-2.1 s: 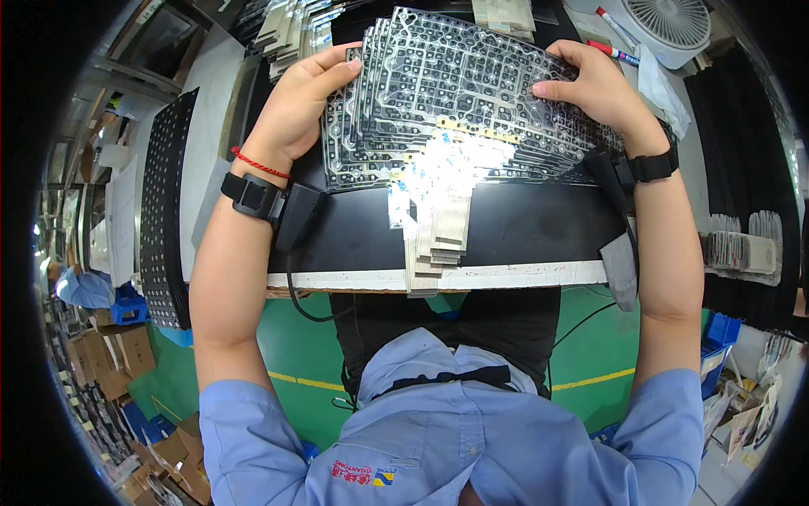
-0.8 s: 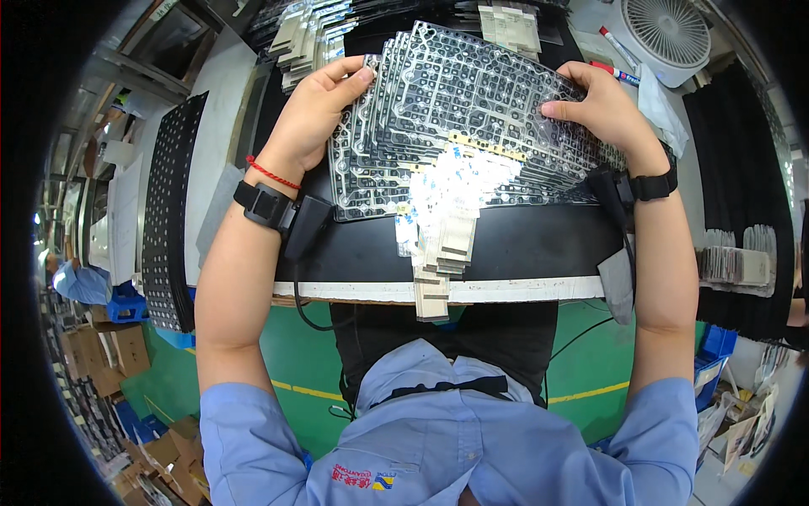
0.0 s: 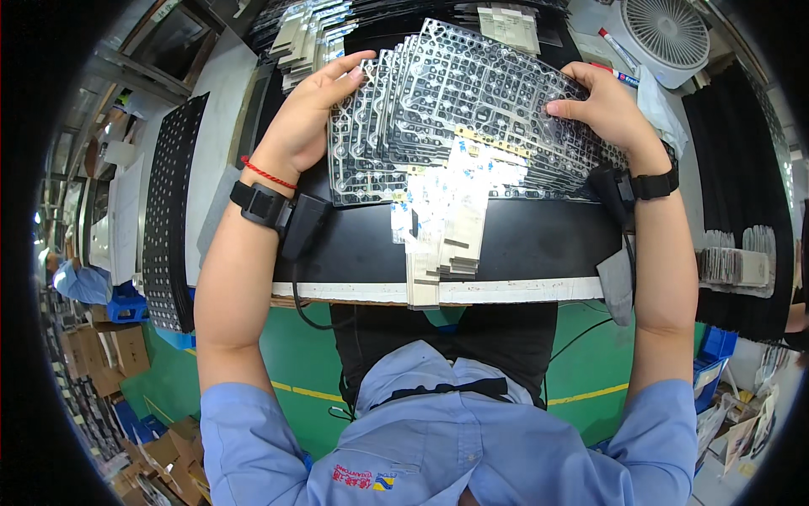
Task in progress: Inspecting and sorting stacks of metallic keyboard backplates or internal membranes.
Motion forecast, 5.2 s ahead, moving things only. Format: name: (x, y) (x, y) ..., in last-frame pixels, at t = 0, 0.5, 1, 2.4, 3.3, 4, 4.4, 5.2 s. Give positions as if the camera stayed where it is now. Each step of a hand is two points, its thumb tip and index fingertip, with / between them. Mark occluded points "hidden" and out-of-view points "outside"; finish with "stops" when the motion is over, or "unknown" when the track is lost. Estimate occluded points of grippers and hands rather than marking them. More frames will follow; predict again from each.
stack of keyboard membranes with ribbon tails: (478, 120) (479, 114) (474, 118) (482, 106) (464, 115) (482, 103) (489, 107) outside
left hand: (362, 77)/(377, 58) (366, 88)/(381, 63) (361, 83)/(376, 65) (356, 79)/(376, 67) (393, 91)/(383, 47) (380, 76)/(396, 86) (393, 94)/(399, 80) (248, 24)/(264, 21)
right hand: (549, 109)/(555, 90) (553, 104)/(559, 86) (545, 107)/(551, 88) (566, 99)/(572, 87) (505, 112)/(514, 73) (516, 112)/(518, 54) (518, 111)/(519, 58) (564, 69)/(570, 35)

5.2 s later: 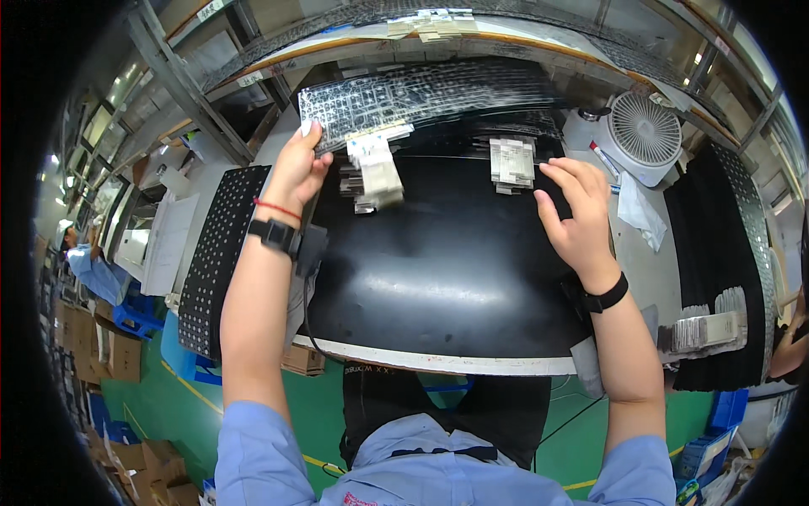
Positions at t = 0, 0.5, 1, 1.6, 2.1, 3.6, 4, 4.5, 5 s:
thick stack of keyboard membranes with black dotted backs: (215, 253) (215, 253) (215, 253) (215, 253) (215, 253) (215, 253) (215, 253) (211, 262) (133, 145)
left hand: (315, 123)/(327, 124) (242, 184)/(249, 167) (190, 353)/(184, 350) (237, 373)/(223, 364) (247, 358)/(231, 346) (246, 357)/(238, 349) (201, 367)/(226, 356) (182, 321)/(186, 309) (74, 254)/(81, 221)
right hand: (543, 195)/(547, 169) (546, 189)/(550, 176) (540, 187)/(538, 179) (375, 180)/(373, 161) (355, 161)/(359, 122) (348, 176)/(356, 165) (362, 172)/(362, 142) (553, 294)/(547, 238) (570, 366)/(583, 295)

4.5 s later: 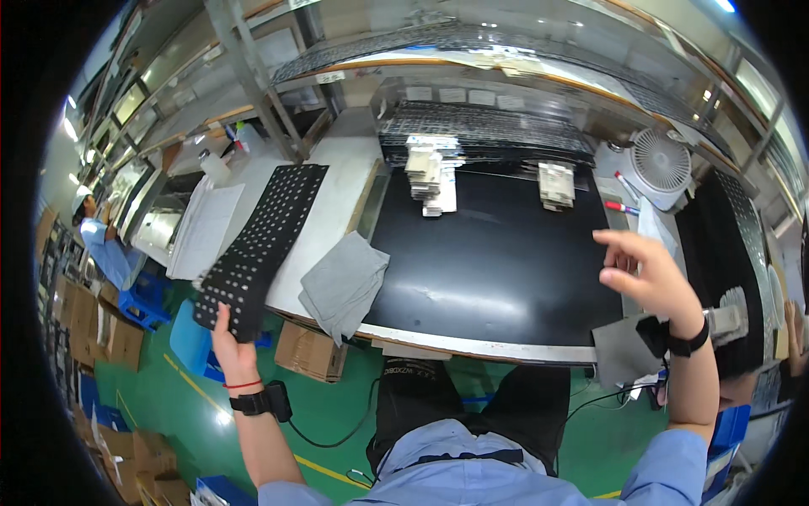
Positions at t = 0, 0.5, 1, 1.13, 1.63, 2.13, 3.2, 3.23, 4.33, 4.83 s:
thick stack of keyboard membranes with black dotted backs: (263, 247) (244, 94) (521, 248) (526, 225) (529, 227) (545, 268) (529, 281) stops
left hand: (221, 302)/(225, 292) (135, 189)/(156, 154) (406, 226)/(412, 204) (423, 230)/(421, 199) (394, 172)/(412, 176) (429, 205)/(446, 200) (425, 388)/(451, 367) (426, 387)/(451, 367) (439, 347)/(435, 344) (445, 414)/(443, 414)
right hand: (602, 283)/(597, 240) (606, 355)/(615, 295) (629, 233)/(624, 212) (621, 244)/(629, 202) (643, 216)/(626, 214) (655, 235)/(643, 224) (563, 229)/(563, 208) (561, 232)/(562, 209) (564, 235)/(564, 217) (560, 236)/(564, 219)

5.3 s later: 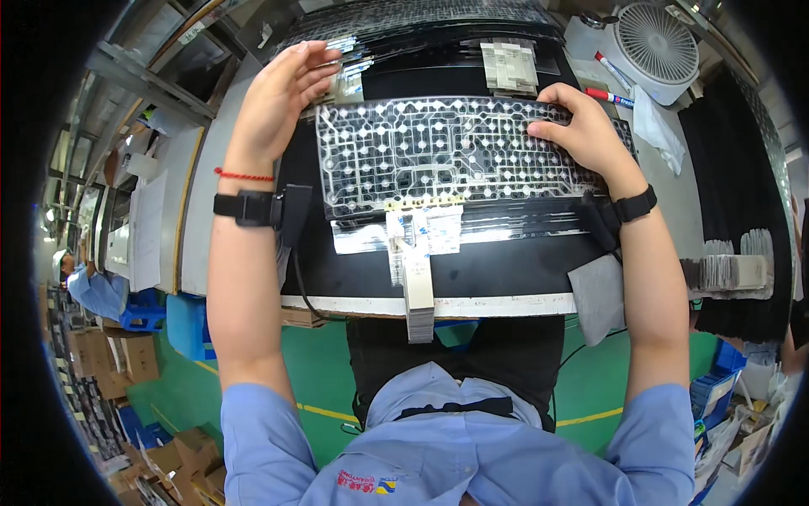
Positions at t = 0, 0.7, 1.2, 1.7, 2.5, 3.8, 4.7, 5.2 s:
thin bunch of keyboard membranes: (461, 152) (469, 141) (474, 136) (476, 135) (478, 122) (482, 116) (486, 109) (493, 97)
left hand: (295, 49)/(329, 49) (364, 94)/(385, 78) (368, 93)/(385, 84) (373, 98)/(382, 80) (378, 93)/(384, 82) (363, 93)/(372, 72) (355, 87)/(370, 69) (381, 104)/(390, 107)
right hand: (530, 129)/(540, 107) (550, 128)/(555, 106) (550, 129)/(555, 105) (552, 132)/(562, 111) (566, 126)/(572, 103) (576, 121)/(582, 111) (583, 117)/(587, 109) (589, 112)/(595, 107)

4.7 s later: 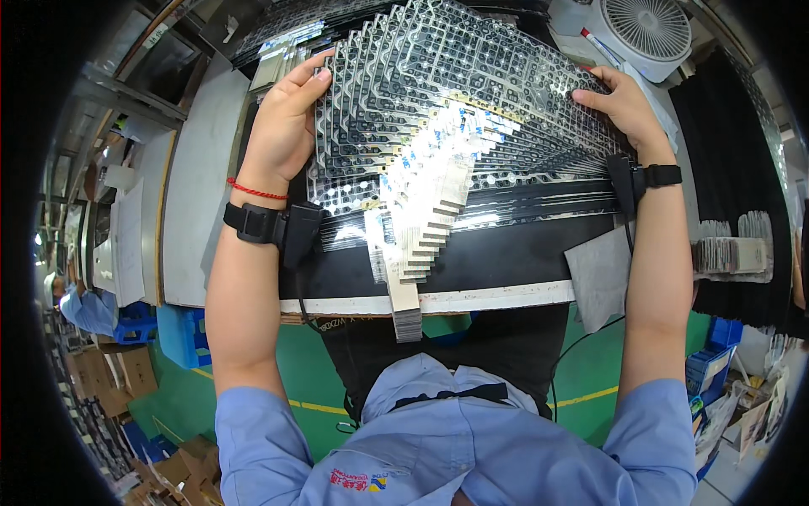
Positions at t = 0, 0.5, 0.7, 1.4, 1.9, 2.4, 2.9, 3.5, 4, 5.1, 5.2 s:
thin bunch of keyboard membranes: (468, 89) (475, 76) (467, 87) outside outside outside outside outside outside hidden hidden
thin bunch of keyboard membranes: hidden hidden hidden hidden (448, 142) (457, 112) (452, 111) (457, 109) (461, 106) (461, 99) (461, 99)
left hand: (325, 72)/(342, 53) (354, 88)/(364, 91) (370, 92)/(372, 86) (204, 70)/(213, 57) (269, 59)/(294, 42) (338, 78)/(355, 49) (336, 74)/(348, 56) (338, 85)/(352, 63) stops
right hand: (573, 94)/(576, 85) (578, 89)/(584, 83) (547, 93)/(560, 70) (536, 113)/(536, 87) (538, 119)/(547, 94) (545, 112)/(546, 85) (550, 111)/(544, 83) (546, 113)/(550, 88) (546, 114)/(551, 82) (558, 109)/(565, 87) (559, 109)/(565, 87)

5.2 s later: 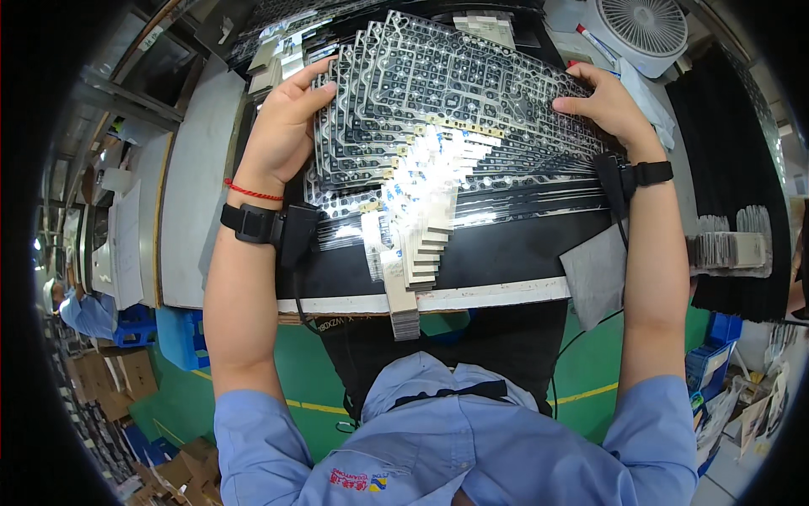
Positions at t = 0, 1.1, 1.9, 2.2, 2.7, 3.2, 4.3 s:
thin bunch of keyboard membranes: (455, 97) (462, 99) (463, 98) (466, 94) (471, 93) (472, 96) (484, 95)
left hand: (333, 81)/(344, 61) (338, 87)/(345, 65) (332, 80)/(346, 63) (329, 82)/(340, 66) (332, 80)/(344, 66) (336, 85)/(344, 68) (351, 101)/(368, 100)
right hand: (554, 106)/(560, 84) (564, 103)/(570, 88) (573, 101)/(577, 87) (577, 97)/(582, 85) (584, 98)/(586, 85) (585, 99)/(588, 86) (596, 99)/(603, 91)

